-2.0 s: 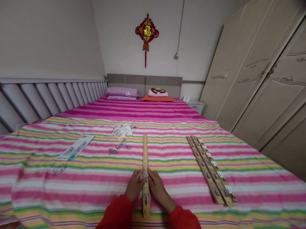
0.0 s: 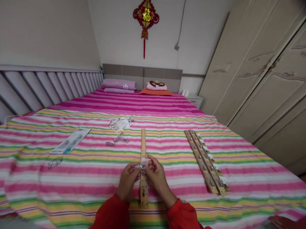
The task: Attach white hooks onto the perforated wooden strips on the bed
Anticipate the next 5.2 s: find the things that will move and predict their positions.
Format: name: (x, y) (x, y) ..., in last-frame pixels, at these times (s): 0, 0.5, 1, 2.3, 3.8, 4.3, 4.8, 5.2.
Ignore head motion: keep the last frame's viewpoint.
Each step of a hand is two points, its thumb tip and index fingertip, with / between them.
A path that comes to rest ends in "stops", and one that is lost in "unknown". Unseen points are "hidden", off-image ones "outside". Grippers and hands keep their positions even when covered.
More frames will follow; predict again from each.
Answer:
clear adhesive hook: (143, 165) (144, 173) (143, 175) (143, 157) (144, 158) stops
left hand: (142, 168)/(138, 164) (141, 174)/(137, 161) (142, 173)/(142, 156) (143, 156)/(140, 153) (143, 160)/(143, 154) stops
right hand: (144, 166)/(146, 155) (145, 168)/(143, 161) (142, 173)/(141, 173) (147, 155)/(148, 158) unknown

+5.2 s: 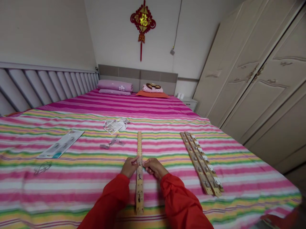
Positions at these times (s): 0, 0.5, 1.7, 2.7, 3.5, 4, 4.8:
clear adhesive hook: hidden hidden hidden (139, 158) (140, 151) (140, 149) (140, 151)
right hand: (142, 165)/(146, 165) (142, 155)/(145, 164) (145, 155)/(146, 163) (142, 158)/(140, 150) (143, 151)/(143, 152) (143, 148)/(143, 149) (142, 151)/(142, 150)

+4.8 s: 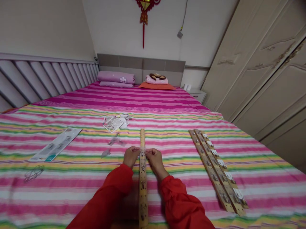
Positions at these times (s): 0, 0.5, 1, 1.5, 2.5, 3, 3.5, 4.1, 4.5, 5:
perforated wooden strip: (143, 172) (143, 172) (143, 172) (143, 175) (145, 192) stops
clear adhesive hook: (142, 153) (143, 153) (142, 154) (142, 154) (145, 165) stops
clear adhesive hook: (106, 153) (106, 153) (106, 153) (106, 153) (106, 153) (105, 154) (117, 154) (139, 168) (142, 172) (145, 164)
left hand: (142, 150)/(140, 150) (142, 150)/(139, 150) (143, 154)/(143, 147) (144, 155)/(143, 148) (139, 168)/(140, 166) (104, 157)/(105, 155) (118, 158)/(116, 157) (137, 169)/(134, 166) (134, 174)/(141, 172) (140, 165)/(138, 161)
right hand: (145, 152)/(146, 152) (145, 152)/(145, 151) (146, 153)/(142, 147) (145, 154)/(141, 149) (147, 167)/(144, 173) (150, 167)/(147, 170) (151, 166)/(149, 167) (141, 177)/(142, 163) (145, 176)/(139, 166) (149, 167)/(150, 167)

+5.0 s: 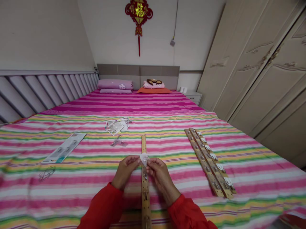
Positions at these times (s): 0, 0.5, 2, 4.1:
clear adhesive hook: (144, 159) (144, 149) stops
left hand: (140, 159)/(138, 158) (144, 148)/(142, 147) (143, 149)/(143, 147) (124, 143)/(124, 144)
right hand: (147, 161)/(149, 161) (147, 150)/(148, 151) (147, 149)/(146, 148) (149, 148)/(148, 146)

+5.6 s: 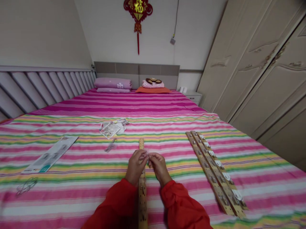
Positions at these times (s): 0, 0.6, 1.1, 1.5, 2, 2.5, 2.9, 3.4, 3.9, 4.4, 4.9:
clear adhesive hook: (147, 156) (143, 148) (141, 145) (142, 148) stops
left hand: (148, 156)/(147, 153) (142, 147)/(140, 146) (141, 145)/(139, 145) (141, 146)/(140, 146) (140, 147)/(139, 147) (140, 148)/(140, 144) (139, 147)/(141, 144) (139, 148)/(141, 144) (139, 151)/(141, 148) (108, 153)/(112, 143) (111, 148)/(116, 140)
right hand: (149, 156)/(148, 156) (146, 150)/(145, 150) (144, 146)/(143, 147) (144, 147)/(144, 148) (144, 147)/(145, 149) (144, 148)/(144, 144) (145, 148)/(141, 144) (144, 148)/(139, 145) (146, 149)/(143, 145) (146, 149)/(146, 145) (146, 149)/(146, 146)

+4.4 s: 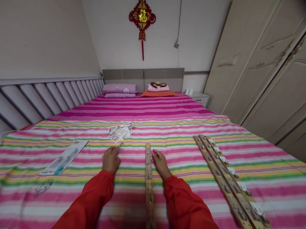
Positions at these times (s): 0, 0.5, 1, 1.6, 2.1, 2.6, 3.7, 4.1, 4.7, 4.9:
clear adhesive hook: (120, 146) (119, 146) (120, 150) (139, 145) (148, 140) (151, 143) (148, 141) (148, 143) stops
left hand: (116, 157)/(119, 147) (118, 152)/(123, 144) (121, 149)/(120, 151) (137, 145)/(136, 144) (147, 146)/(148, 142) (151, 147)/(150, 145) (147, 143)/(146, 143) (147, 144)/(146, 144) (147, 146)/(146, 142) (149, 146)/(147, 144)
right hand: (152, 153)/(152, 150) (152, 153)/(152, 150) (152, 154)/(152, 152) (155, 151)/(154, 151) (155, 151)/(155, 147) (152, 146)/(151, 145) (150, 143)/(149, 142) (150, 143)/(149, 143) stops

